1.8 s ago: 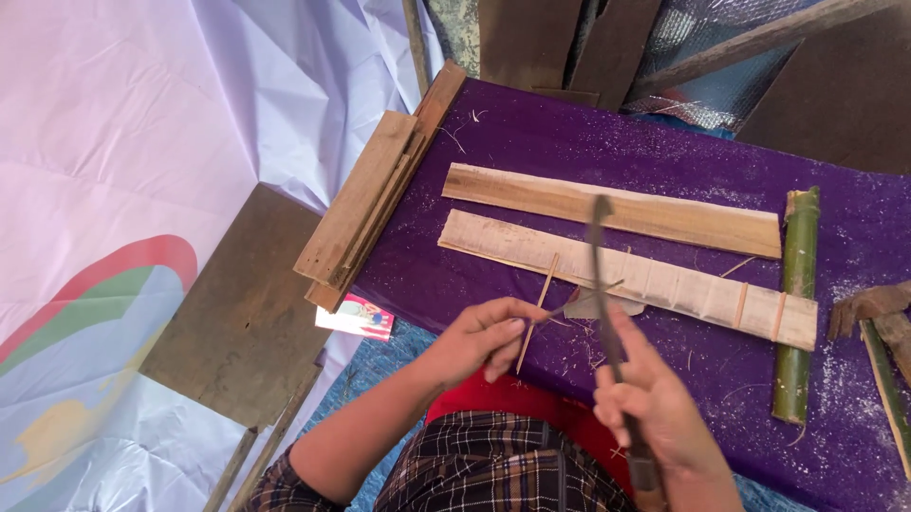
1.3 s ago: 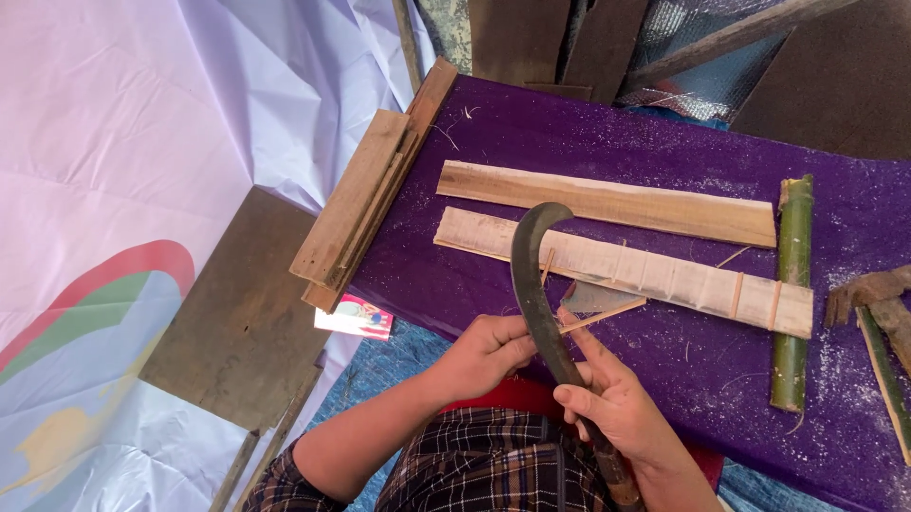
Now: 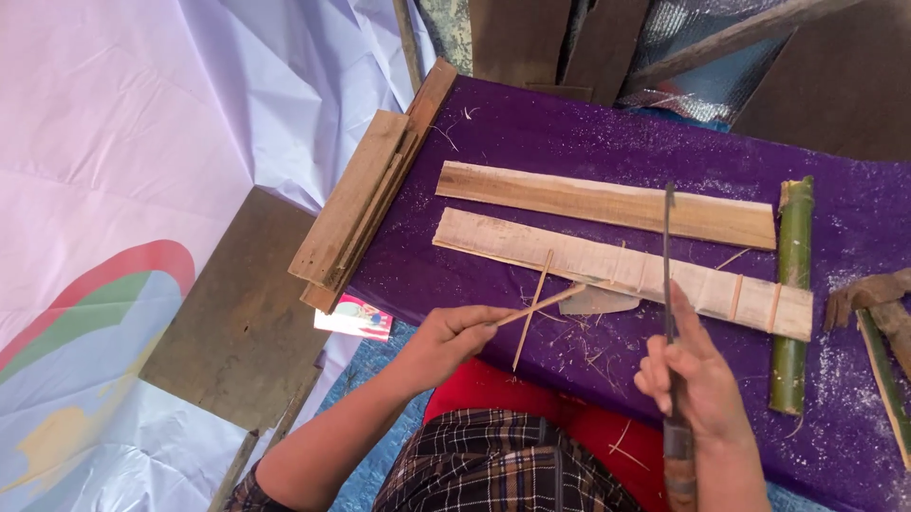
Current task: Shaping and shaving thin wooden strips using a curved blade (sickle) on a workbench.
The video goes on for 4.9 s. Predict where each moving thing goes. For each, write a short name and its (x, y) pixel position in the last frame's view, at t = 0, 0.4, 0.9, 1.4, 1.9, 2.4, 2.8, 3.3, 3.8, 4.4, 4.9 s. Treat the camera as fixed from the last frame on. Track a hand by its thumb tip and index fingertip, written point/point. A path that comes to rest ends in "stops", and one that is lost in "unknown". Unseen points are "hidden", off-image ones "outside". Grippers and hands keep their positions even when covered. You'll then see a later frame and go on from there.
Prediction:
curved sickle with wooden handle: (670, 356) (557, 359) (584, 361) (551, 366) (559, 365) (654, 353) (548, 368) (576, 363) (563, 360) (548, 363) (627, 354)
thin bamboo strip: (515, 316) (562, 322) (551, 312) (547, 316) (542, 323) (526, 332) (560, 337) (541, 341) (562, 324) (553, 326) (519, 335)
left hand: (493, 330)/(518, 318) (538, 334)/(558, 329) (526, 324)/(545, 306) (518, 331)/(535, 330) (514, 336)/(540, 324) (502, 346)/(526, 337) (530, 347)/(542, 353) (515, 345)/(519, 358) (546, 330)/(548, 344) (534, 333)/(524, 357) (497, 343)/(515, 347)
right hand: (658, 346)/(669, 284) (554, 387)/(568, 309) (572, 394)/(600, 304) (551, 397)/(572, 312) (554, 403)/(579, 306) (638, 357)/(645, 293) (546, 397)/(558, 318) (566, 389)/(564, 334) (560, 396)/(589, 304) (546, 394)/(559, 316) (614, 364)/(628, 301)

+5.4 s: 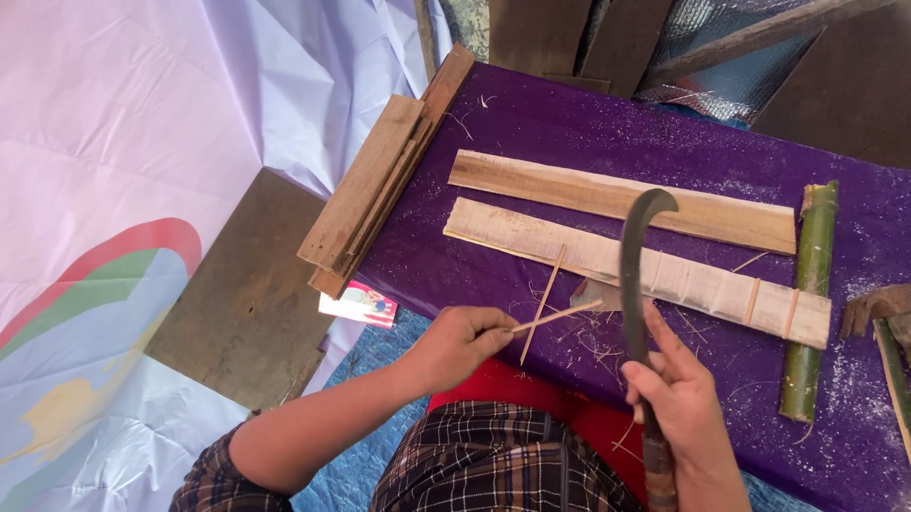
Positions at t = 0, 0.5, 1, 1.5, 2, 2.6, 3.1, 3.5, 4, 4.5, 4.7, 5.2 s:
curved sickle with wooden handle: (638, 356) (589, 358) (656, 360) (619, 365) (674, 358) (705, 363) (709, 364) (677, 364) (606, 360) (683, 359) (643, 361) (616, 357)
thin bamboo strip: (530, 324) (560, 326) (550, 324) (557, 350) (596, 290) (659, 302) (654, 315) (634, 317) (643, 321) (607, 327) (584, 303) (620, 314)
left hand: (509, 336)/(521, 341) (533, 336)/(547, 340) (523, 333)/(532, 344) (568, 355)/(572, 355) (576, 275)/(574, 271) (520, 255)/(524, 261) (563, 265)/(564, 260) (592, 313)/(586, 284) (587, 321)/(584, 339) (544, 329)/(558, 340) (554, 311)/(561, 310) (576, 325)/(589, 314)
right hand: (623, 372)/(646, 303) (582, 389)/(594, 323) (644, 382)/(642, 305) (614, 391)/(602, 317) (676, 389)/(644, 306) (707, 391)/(688, 316) (713, 400)/(689, 322) (681, 396)/(656, 321) (602, 392)/(626, 317) (660, 385)/(683, 314) (623, 403)/(647, 305) (609, 396)/(625, 317)

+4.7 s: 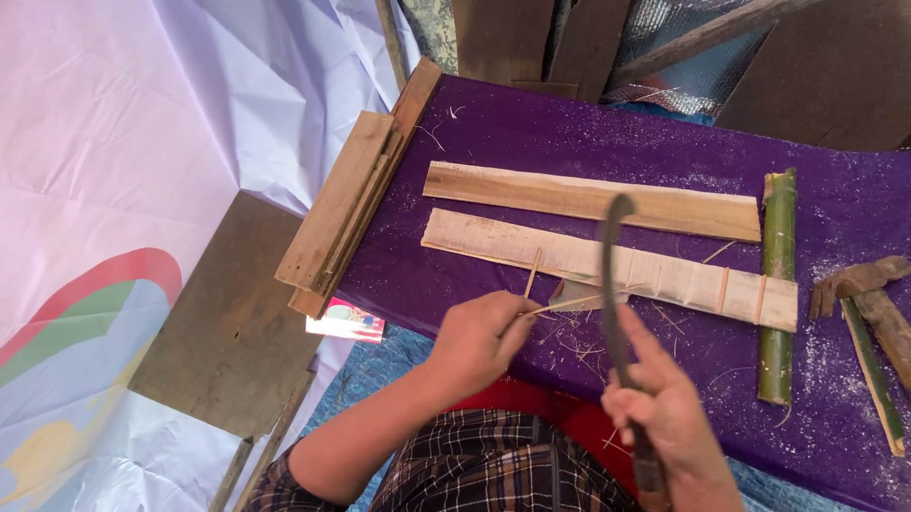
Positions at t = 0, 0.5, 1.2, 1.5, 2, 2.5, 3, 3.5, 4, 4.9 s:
curved sickle with wooden handle: (619, 358) (595, 356) (607, 363) (569, 361) (563, 364) (658, 356) (609, 360) (574, 366) (544, 371) (629, 373)
thin bamboo strip: (558, 306) (592, 314) (578, 315) (600, 322) (599, 334) (548, 337) (552, 348) (542, 344) (534, 354) (608, 345)
left hand: (529, 315)/(537, 314) (551, 328)/(563, 316) (541, 328)/(543, 320) (556, 328)/(545, 353) (537, 344)/(543, 366) (495, 347)/(515, 355) (525, 361)/(534, 371) (563, 335)/(575, 341) (544, 378)/(548, 391) (608, 345)/(603, 352)
right hand: (603, 402)/(620, 303) (589, 395)/(601, 316) (591, 400)/(609, 305) (565, 394)/(577, 318) (564, 404)/(564, 341) (639, 377)/(658, 305) (601, 392)/(621, 314) (572, 397)/(584, 318) (561, 402)/(561, 340) (628, 402)/(618, 329)

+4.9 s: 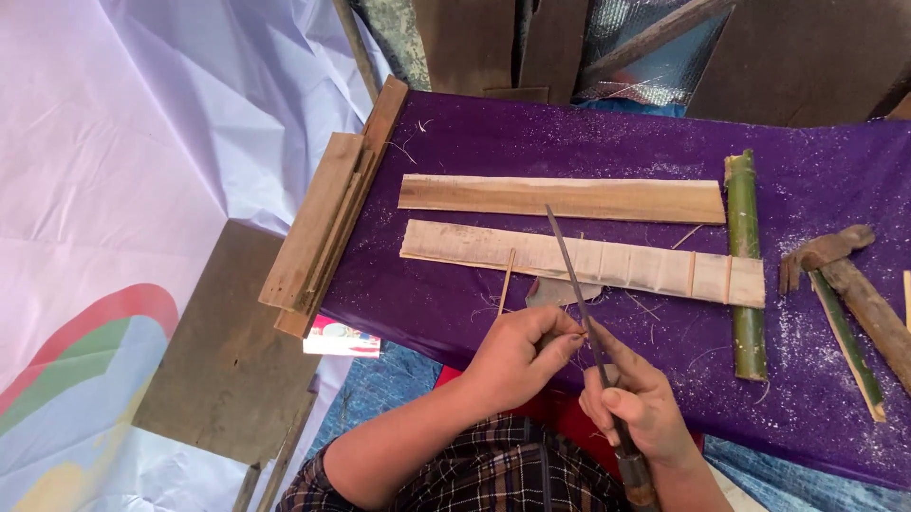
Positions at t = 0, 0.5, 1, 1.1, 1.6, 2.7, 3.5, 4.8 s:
curved sickle with wooden handle: (599, 364) (658, 351) (749, 341) (741, 347) (635, 363) (788, 373) (767, 374) (724, 380)
thin bamboo strip: (578, 338) (593, 328) (638, 325) (629, 334) (588, 331) (636, 307) (650, 311) (654, 313)
left hand: (578, 338)/(574, 346) (541, 342)/(542, 349) (502, 311)/(495, 322) (531, 317)/(528, 314) (570, 339)/(575, 346) (638, 312)/(637, 290) (653, 315)/(657, 280) (656, 300)/(654, 284)
right hand: (599, 392)/(587, 322) (654, 377)/(643, 313) (747, 385)/(725, 312) (745, 392)/(720, 317) (633, 398)/(613, 318) (783, 413)/(767, 327) (766, 401)/(745, 329) (728, 391)/(703, 326)

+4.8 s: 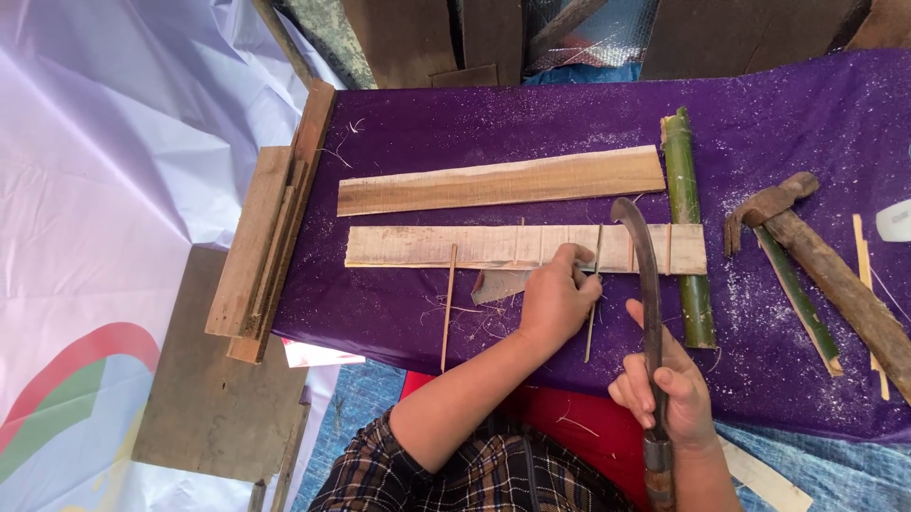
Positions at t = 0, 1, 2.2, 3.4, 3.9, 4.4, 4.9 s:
curved sickle with wooden handle: (653, 358) (658, 369) (642, 356) (521, 362) (510, 366) stops
thin bamboo strip: (594, 293) (599, 297) (571, 306) (521, 334) (512, 337) (498, 338) (491, 337)
left hand: (594, 279)/(591, 263) (597, 276)/(594, 305) (578, 293)/(576, 301) (503, 338)/(492, 348) (498, 340)/(485, 353) (493, 341)/(506, 337) (477, 370)/(464, 361)
right hand: (655, 370)/(632, 304) (659, 375)/(633, 308) (643, 378)/(617, 304) (523, 392)/(525, 319) (509, 398)/(507, 317) stops

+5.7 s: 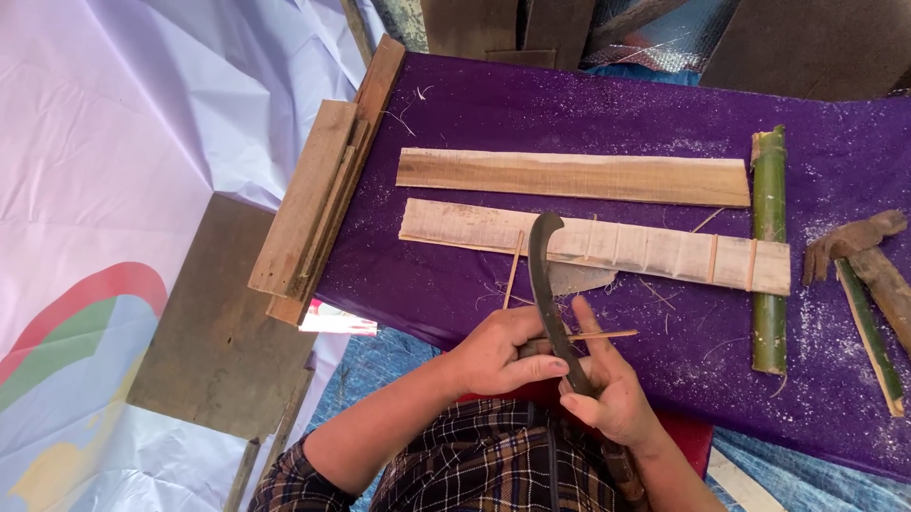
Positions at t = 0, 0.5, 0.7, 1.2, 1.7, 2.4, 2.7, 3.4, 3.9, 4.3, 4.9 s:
curved sickle with wooden handle: (569, 363) (565, 363) (566, 363) (566, 357) (597, 356) (584, 359) (611, 352) (586, 356) (615, 357) (574, 360) (597, 418)
thin bamboo strip: (578, 337) (566, 337) (565, 336) (535, 340) (571, 341) (562, 342) (556, 351) (547, 352) (542, 345) (527, 355) (657, 264)
left hand: (562, 366)/(571, 350) (557, 363)/(565, 346) (557, 361)/(566, 341) (556, 350)/(559, 346) (559, 342)/(550, 348) (560, 336)/(543, 345) (557, 349)/(542, 351) (550, 354)/(545, 366) (548, 348)/(571, 322) (541, 349)/(560, 338) (656, 267)/(655, 274)
right hand: (560, 396)/(580, 304) (559, 395)/(572, 316) (559, 393)/(570, 315) (558, 382)/(572, 320) (583, 359)/(602, 307) (577, 392)/(611, 302) (594, 381)/(602, 313) (575, 392)/(585, 316) (599, 388)/(607, 305) (569, 391)/(576, 319) (607, 494)/(596, 394)

